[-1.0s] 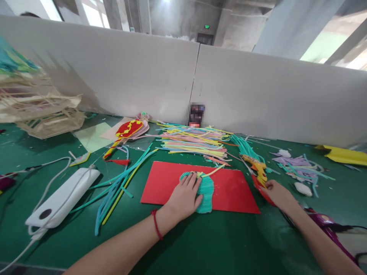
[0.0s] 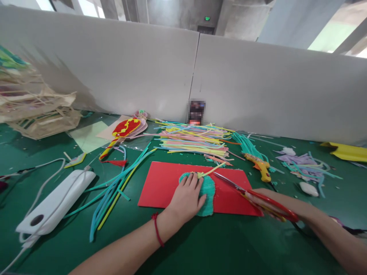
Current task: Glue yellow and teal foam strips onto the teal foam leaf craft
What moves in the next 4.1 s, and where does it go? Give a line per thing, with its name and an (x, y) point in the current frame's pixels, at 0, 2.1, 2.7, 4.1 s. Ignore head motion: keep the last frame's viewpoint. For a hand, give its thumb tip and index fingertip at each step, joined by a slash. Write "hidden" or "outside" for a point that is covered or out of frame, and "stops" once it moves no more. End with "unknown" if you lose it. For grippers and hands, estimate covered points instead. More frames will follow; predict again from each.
red and yellow scissors: (255, 197) (242, 188) (241, 186) (244, 182)
right hand: (241, 192)/(253, 207) (234, 194)/(244, 194) (230, 193)/(244, 192) (239, 185)/(248, 188)

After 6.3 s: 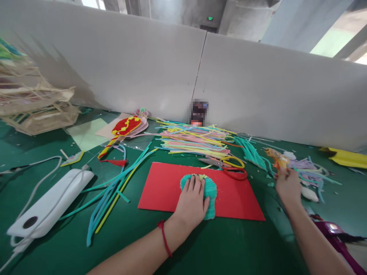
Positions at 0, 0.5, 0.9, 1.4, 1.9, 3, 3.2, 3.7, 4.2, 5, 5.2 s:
yellow hot glue gun: hidden (231, 163) (225, 164) (231, 164) (229, 166) (225, 169) (225, 169) (225, 169) (225, 168) (229, 168) (230, 169)
bent yellow strip: (202, 177) (202, 177) (202, 177) (202, 179) (200, 180) (199, 185) stops
left hand: (209, 196)/(204, 180) (208, 197)/(205, 181) (206, 196)/(205, 180) (196, 181)/(199, 178) (197, 181)/(197, 182) (199, 184)/(195, 183) stops

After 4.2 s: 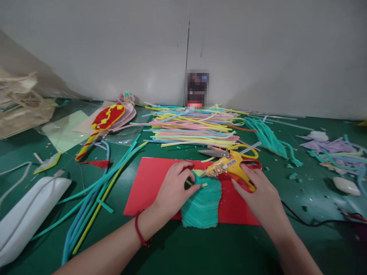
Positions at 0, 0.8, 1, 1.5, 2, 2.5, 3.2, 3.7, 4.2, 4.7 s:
yellow hot glue gun: (232, 164) (237, 163) (238, 163) (235, 164) (238, 164) (240, 163) (242, 162) (242, 162) (243, 163) (239, 163)
right hand: (236, 178)/(237, 164) (239, 176)/(242, 164) (241, 176)/(244, 164) (239, 177)/(241, 164) (241, 175)/(243, 164) (242, 176)/(245, 164) (244, 174)/(247, 163) (245, 174)/(248, 163) (244, 175)/(248, 164) (243, 177)/(244, 165)

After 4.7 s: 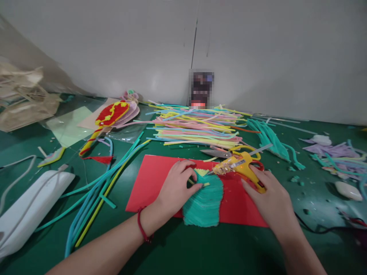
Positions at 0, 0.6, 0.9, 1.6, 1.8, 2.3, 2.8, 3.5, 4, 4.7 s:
bent yellow strip: (199, 184) (199, 184) (199, 185) (199, 184) (199, 185) (199, 184) (199, 184) (202, 187) (204, 189) (198, 193)
right hand: (245, 177)/(246, 166) (246, 178)/(246, 166) (245, 178)/(246, 166) (245, 178)/(244, 167) (245, 178)/(245, 167) (245, 178)/(245, 167) (247, 178)/(245, 168) (249, 176)/(249, 167) (236, 173)/(249, 167) (236, 176)/(239, 165)

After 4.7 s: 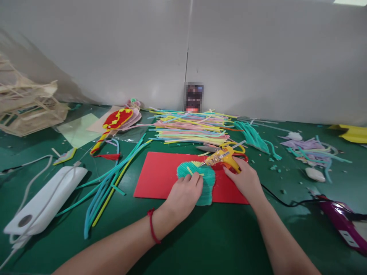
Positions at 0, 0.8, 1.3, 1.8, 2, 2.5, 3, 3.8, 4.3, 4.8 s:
yellow hot glue gun: (225, 156) (228, 155) (230, 155) (233, 151) (237, 148) (235, 146) (232, 150) (213, 154) stops
teal leaf craft: (198, 183) (198, 183) (198, 183) (198, 183) (198, 183) (197, 184) (200, 174) stops
left hand: (199, 185)/(201, 177) (199, 184)/(201, 178) (199, 185)/(201, 178) (193, 174)/(191, 169) (191, 173)/(188, 164) (183, 177)/(183, 171) (193, 170)/(193, 168) stops
right hand: (225, 166)/(228, 158) (229, 165)/(231, 158) (231, 165)/(235, 157) (232, 160)/(237, 152) (233, 158)/(240, 151) (228, 156)/(235, 151) (224, 160)/(233, 155) (214, 164)/(219, 155) stops

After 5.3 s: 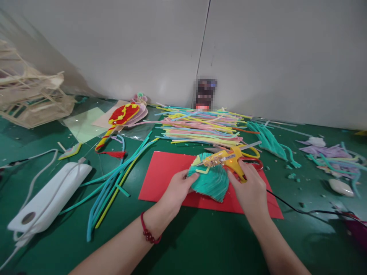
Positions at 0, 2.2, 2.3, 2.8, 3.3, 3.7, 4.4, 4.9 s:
yellow hot glue gun: (230, 159) (282, 170) (281, 169) (290, 176) stops
teal leaf craft: (209, 177) (203, 183) (203, 183) (202, 196) (206, 197) stops
bent yellow strip: (205, 172) (205, 172) (205, 172) (201, 191) (203, 185) (209, 179) (205, 176) (205, 176)
left hand: (204, 172)/(204, 172) (195, 176)/(189, 153) (197, 177)/(191, 153) (191, 180)/(195, 163) (201, 202)/(204, 194) (206, 186)/(209, 186) (195, 170)/(195, 172) (201, 190)/(200, 175)
right hand: (231, 170)/(234, 160) (278, 174)/(282, 177) (276, 174)/(284, 178) (214, 190)/(213, 184) (210, 184)/(212, 188) (217, 182)/(216, 184) (214, 170)/(215, 173) (210, 171)/(212, 173)

